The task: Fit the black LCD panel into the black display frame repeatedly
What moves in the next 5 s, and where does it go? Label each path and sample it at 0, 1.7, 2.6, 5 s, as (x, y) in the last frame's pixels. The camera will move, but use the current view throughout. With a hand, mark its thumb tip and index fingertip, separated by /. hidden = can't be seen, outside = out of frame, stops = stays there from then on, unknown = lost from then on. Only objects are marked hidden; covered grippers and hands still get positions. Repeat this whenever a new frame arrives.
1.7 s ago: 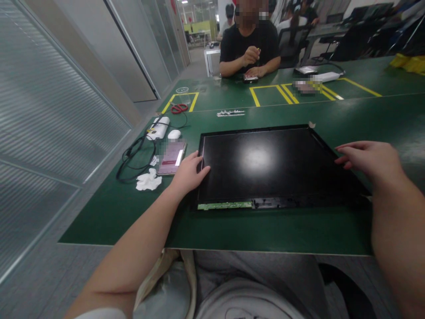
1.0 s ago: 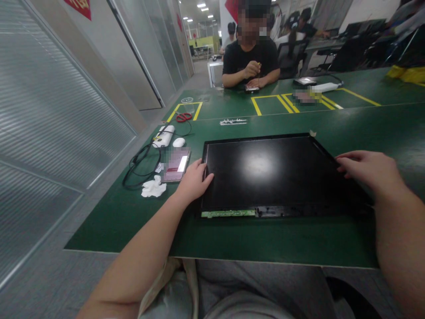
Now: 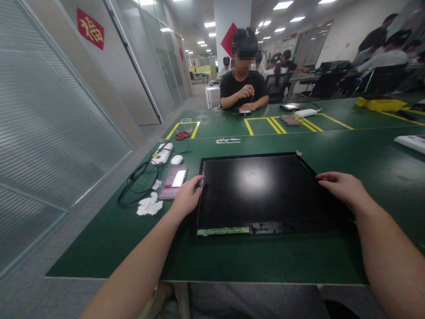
black LCD panel: (259, 189) (261, 183) (259, 179) (353, 161)
left hand: (200, 189)/(205, 178) (207, 178)/(207, 171) (202, 178)/(203, 167) (208, 187)/(206, 178)

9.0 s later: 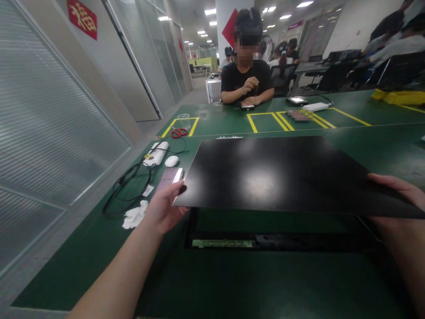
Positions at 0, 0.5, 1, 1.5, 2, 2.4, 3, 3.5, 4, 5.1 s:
black LCD panel: (276, 170) (258, 183) (256, 184) (261, 188) (263, 189) (266, 191) stops
left hand: (183, 180)/(194, 175) (193, 193)/(197, 178) (193, 195)/(191, 170) (201, 199)/(196, 177) (203, 199)/(199, 178) (207, 201)/(202, 179) (210, 202)/(207, 180) (210, 202)/(206, 183) (207, 200)/(202, 183) (205, 205)/(205, 187)

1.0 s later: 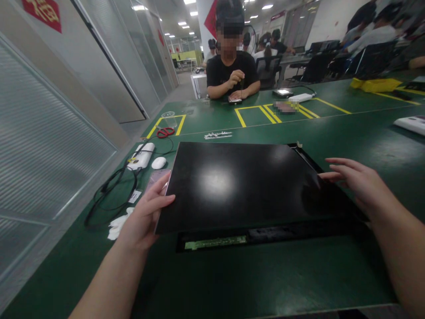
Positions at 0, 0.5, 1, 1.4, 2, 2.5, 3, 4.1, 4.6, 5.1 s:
black LCD panel: (246, 179) (251, 183) (253, 183) (256, 185) stops
left hand: (179, 198)/(178, 172) (190, 201)/(185, 177) (192, 201)/(187, 178) (196, 202)/(191, 179) (199, 202)/(196, 180) (200, 203)/(195, 183) (196, 201)/(191, 183) (197, 206)/(196, 187) (197, 205)/(195, 188) (199, 203)/(196, 188)
right hand: (327, 167)/(323, 162) (332, 167)/(329, 166) (338, 171)/(328, 168) (336, 174)/(328, 172) (326, 175)/(324, 177) (325, 174)/(325, 176) (326, 174)/(325, 176) (326, 174)/(324, 176) (324, 174)/(323, 177) (330, 172)/(328, 174)

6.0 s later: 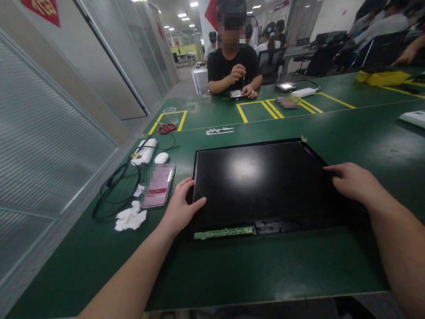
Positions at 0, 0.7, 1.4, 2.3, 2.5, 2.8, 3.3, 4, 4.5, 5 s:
right hand: (334, 178)/(323, 171) (338, 180)/(323, 170) (337, 181)/(323, 170) (337, 179)/(324, 168) (338, 179)/(324, 168) (338, 179)/(324, 167) (336, 178)/(323, 167) (329, 176)/(320, 166) (329, 169)/(323, 168) (326, 169)/(322, 169)

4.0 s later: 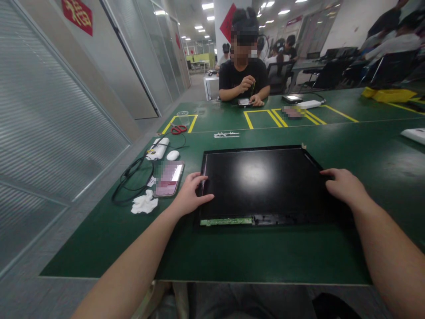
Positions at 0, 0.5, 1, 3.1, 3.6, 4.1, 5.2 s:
left hand: (211, 196)/(209, 180) (209, 190)/(207, 176) (205, 190)/(207, 178) (168, 266)/(188, 248) (158, 280)/(186, 246) (182, 232)/(181, 211) (187, 228)/(189, 212)

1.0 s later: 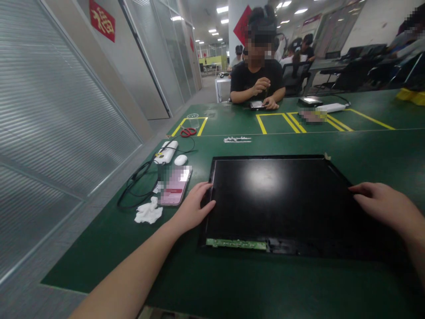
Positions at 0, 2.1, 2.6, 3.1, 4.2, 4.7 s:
left hand: (213, 201)/(215, 187) (168, 284)/(191, 269) (157, 302)/(189, 267) (185, 248)/(186, 223) (191, 244)/(194, 225) (202, 195)/(204, 181)

